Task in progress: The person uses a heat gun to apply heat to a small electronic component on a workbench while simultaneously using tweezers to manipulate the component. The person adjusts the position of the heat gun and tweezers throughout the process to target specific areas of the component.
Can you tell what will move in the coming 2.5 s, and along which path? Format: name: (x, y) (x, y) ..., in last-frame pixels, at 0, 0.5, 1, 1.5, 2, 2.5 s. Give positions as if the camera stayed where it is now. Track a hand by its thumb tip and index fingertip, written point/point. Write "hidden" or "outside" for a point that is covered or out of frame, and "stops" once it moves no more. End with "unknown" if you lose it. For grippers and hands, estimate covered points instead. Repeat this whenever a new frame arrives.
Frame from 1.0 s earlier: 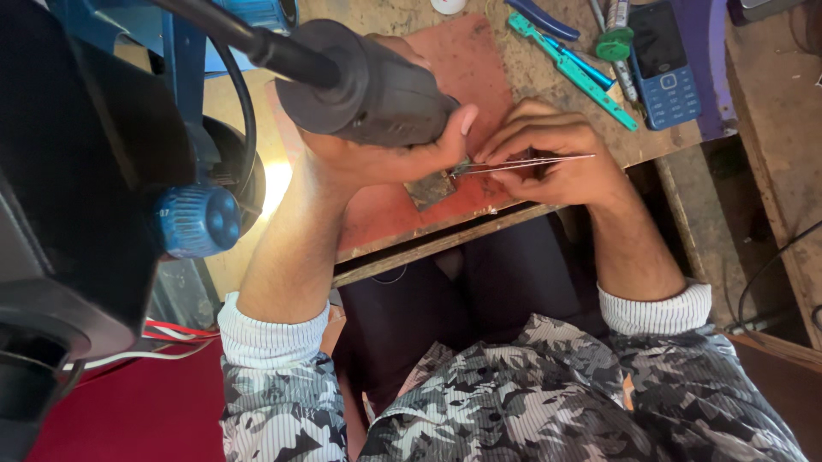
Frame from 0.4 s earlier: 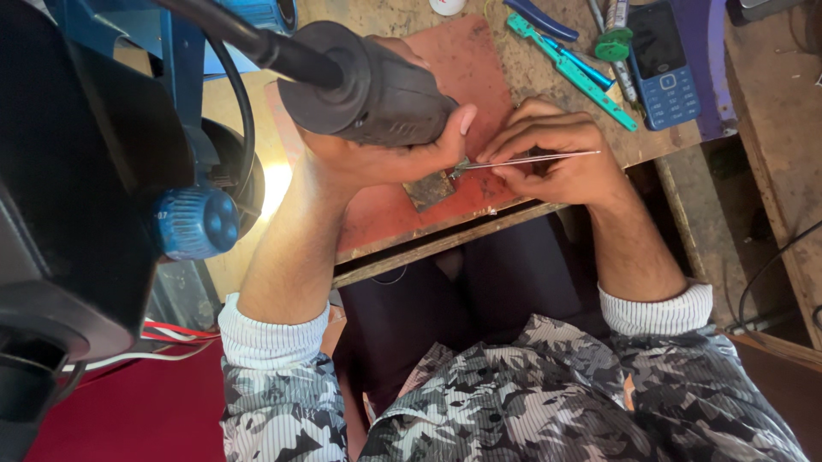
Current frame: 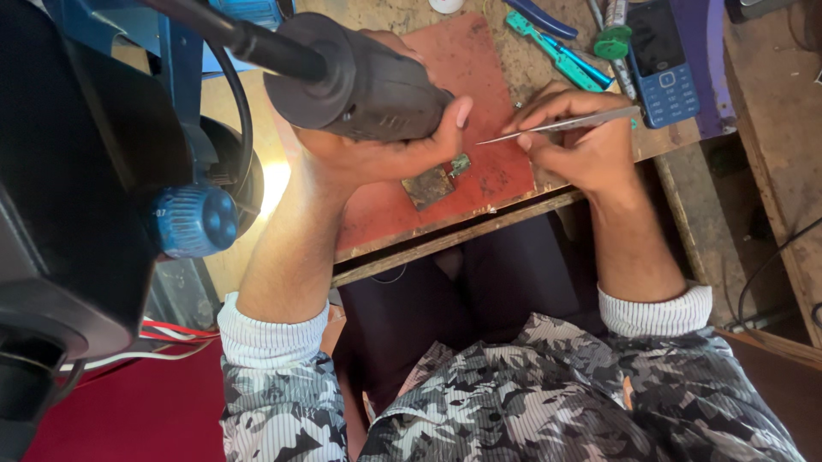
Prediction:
metal tweezers: (560, 126) (546, 149) (534, 164) stops
right hand: (519, 136)/(525, 127) (507, 157)/(513, 147) (498, 173)/(501, 163) (502, 170)/(503, 159) stops

